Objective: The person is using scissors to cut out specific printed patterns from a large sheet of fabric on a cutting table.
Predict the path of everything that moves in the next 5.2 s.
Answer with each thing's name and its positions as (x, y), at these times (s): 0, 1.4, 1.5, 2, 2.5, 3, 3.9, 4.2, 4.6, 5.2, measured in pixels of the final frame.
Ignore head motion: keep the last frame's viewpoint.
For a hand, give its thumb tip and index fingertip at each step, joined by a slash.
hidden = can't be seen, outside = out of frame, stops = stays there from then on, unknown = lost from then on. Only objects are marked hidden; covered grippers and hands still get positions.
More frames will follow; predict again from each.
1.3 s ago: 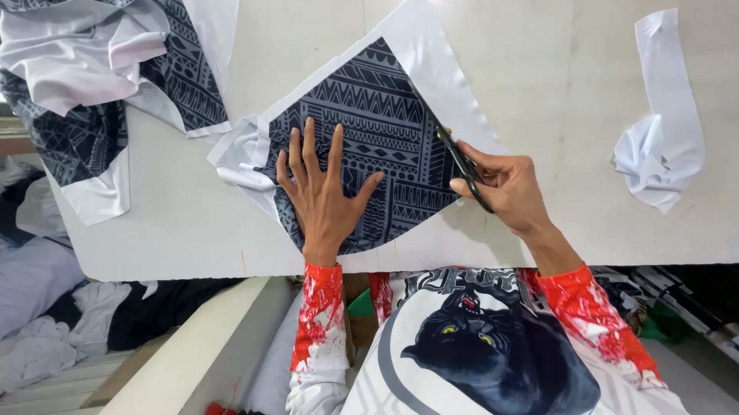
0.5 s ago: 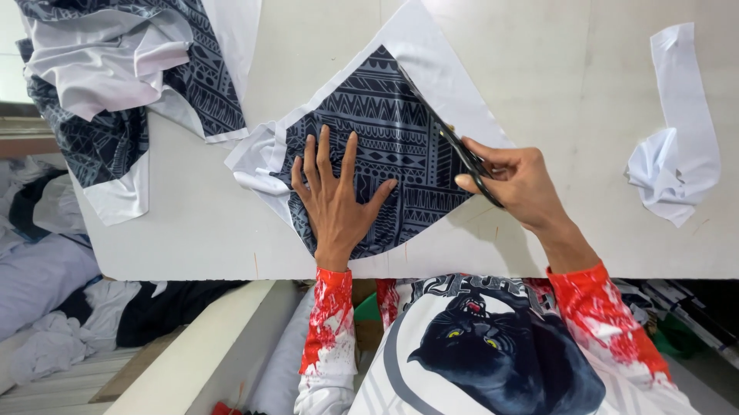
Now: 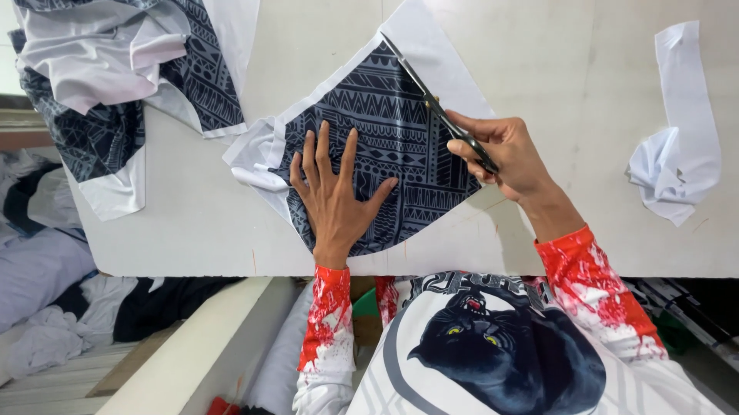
black tailor's scissors: (447, 121) (585, 117) (594, 105) outside outside outside outside (684, 175) (644, 268) (704, 225)
dark patterned sleeve piece: (375, 152) (219, 78) (233, 110) (355, 128) (435, 97) outside hidden hidden hidden hidden
bunch of dark patterned and white fabric pieces: (121, 83) (121, 83) (121, 83) (359, 149) (436, 112) outside hidden hidden hidden hidden
long crumpled white fabric scrap: (679, 141) (679, 141) (679, 141) (679, 141) outside outside outside (709, 189) (648, 257) hidden
short white fabric offcut: (445, 71) (445, 71) (445, 71) outside outside outside outside outside (681, 284) hidden
left hand: (397, 177)/(355, 130) (210, 66)/(192, 45) (256, 94)/(177, 80) (362, 145)/(345, 142) (420, 127)/(414, 114) outside (690, 72)/(710, 41) (600, 230)/(611, 210) (596, 216)/(601, 206) (607, 212)/(609, 208)
right hand: (449, 150)/(448, 118) (569, 158)/(599, 129) (577, 145)/(605, 112) (708, 113)/outside outside outside outside (637, 199)/(682, 193) (607, 258)/(641, 268) (685, 229)/(714, 206)

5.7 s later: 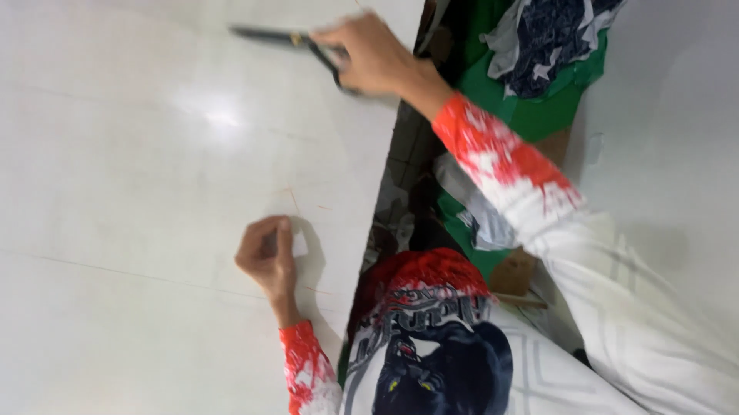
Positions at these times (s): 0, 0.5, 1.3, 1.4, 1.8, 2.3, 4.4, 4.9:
black tailor's scissors: (307, 41) hidden hidden hidden hidden hidden outside outside
left hand: (285, 222)/(287, 223) (301, 199)/(296, 197) unknown
right hand: (347, 67)/(329, 55) (516, 39)/(511, 50) (457, 203)/(463, 200) (459, 205)/(470, 202) (488, 220)/(496, 218) (506, 217)/(510, 216) unknown

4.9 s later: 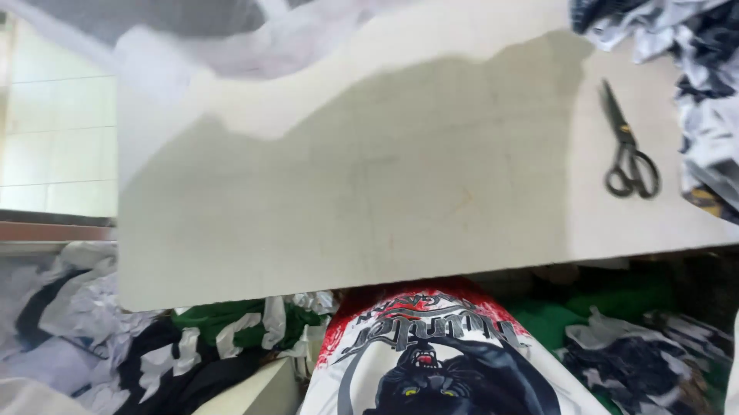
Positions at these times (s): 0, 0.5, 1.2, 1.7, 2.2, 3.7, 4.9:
black tailor's scissors: (626, 143) (626, 143) (626, 143) (644, 121) (642, 177) (608, 188) (231, 323)
large fabric sheet with gold and navy panels: hidden (351, 60) (369, 68) (365, 76) (343, 75) (240, 149) (240, 149)

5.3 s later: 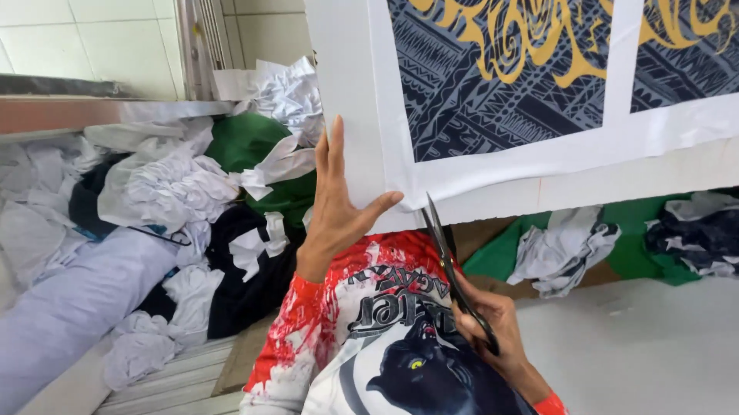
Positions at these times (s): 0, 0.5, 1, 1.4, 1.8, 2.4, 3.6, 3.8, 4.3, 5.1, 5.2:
black tailor's scissors: (453, 274) (439, 266) (434, 246) (432, 233) (431, 222) (423, 202) (420, 133) (416, 127) (415, 102) (406, 51) (405, 44)
left hand: (402, 193)/(338, 119) (397, 200)/(338, 121) (397, 201)/(335, 117) (398, 205)/(335, 115) (400, 212)/(375, 136) (403, 219)/(376, 134) (399, 218)/(379, 138) (398, 217)/(381, 138) (397, 221)/(380, 136) stops
right hand: (461, 315)/(451, 267) (434, 309)/(439, 261) (432, 287)/(437, 241) (429, 276)/(433, 236) (438, 272)/(437, 232) (421, 251)/(427, 211) (427, 178)/(423, 145) (423, 177)/(424, 139) (421, 151)/(420, 116) (414, 102)/(412, 70) (416, 96)/(412, 66)

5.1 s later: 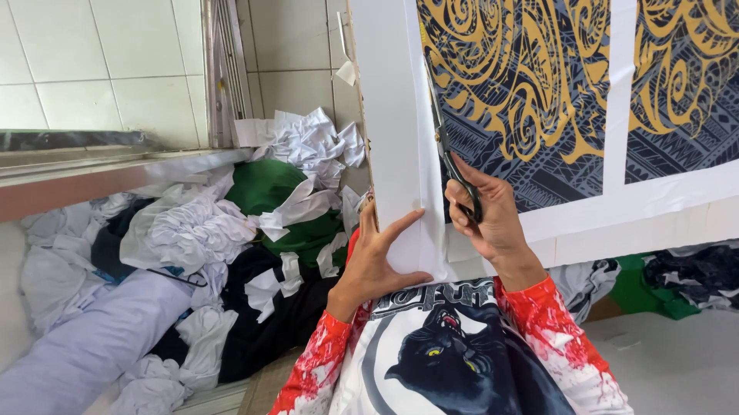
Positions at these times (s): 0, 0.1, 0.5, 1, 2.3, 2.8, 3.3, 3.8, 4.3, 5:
black tailor's scissors: (443, 144) (443, 139) (440, 123) (437, 101) (430, 29) (421, 1) outside outside outside outside
long white fabric border strip: (425, 133) (425, 133) (425, 133) (425, 133) (425, 133) (425, 133) (425, 133) (425, 133) (417, 115) (418, 105)
left hand: (434, 284)/(420, 206) (434, 284)/(420, 207) (432, 286)/(420, 208) (430, 283)/(419, 208) (424, 284)/(419, 210) (420, 280)/(419, 211) (419, 282)/(419, 210) (420, 283)/(420, 213) (417, 284)/(427, 228) (416, 284)/(420, 233)
right hand: (452, 185)/(447, 157) (454, 180)/(448, 155) (449, 161)/(443, 137) (451, 134)/(441, 131) (441, 56)/(430, 54) (428, 26)/(440, 42) outside/(445, 20) outside outside outside

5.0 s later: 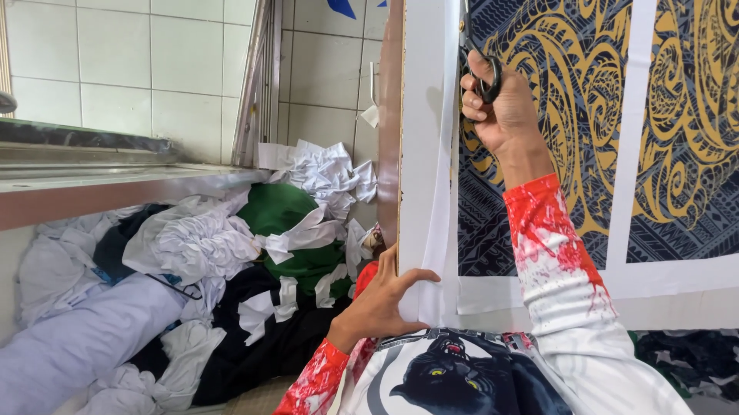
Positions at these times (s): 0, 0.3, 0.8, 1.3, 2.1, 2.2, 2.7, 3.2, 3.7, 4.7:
black tailor's scissors: (468, 40) (475, 22) (476, 12) (490, 6) outside outside outside outside outside (729, 266)
long white fabric border strip: (445, 161) (445, 159) (442, 158) (441, 153) (436, 148) (438, 143) (435, 135) (437, 137) (430, 136) hidden
left hand: (427, 329)/(438, 280) (427, 329)/(437, 281) (427, 330)/(436, 282) (427, 329)/(435, 281) (427, 328)/(434, 281) (427, 328)/(434, 280) (424, 324)/(434, 278) (421, 324)/(434, 281) (428, 329)/(428, 287) (371, 292)/(361, 277)
right hand: (472, 53)/(483, 69) (485, 37)/(480, 40) (485, 23)/(477, 24) outside outside outside outside outside outside (701, 308)/(710, 289)

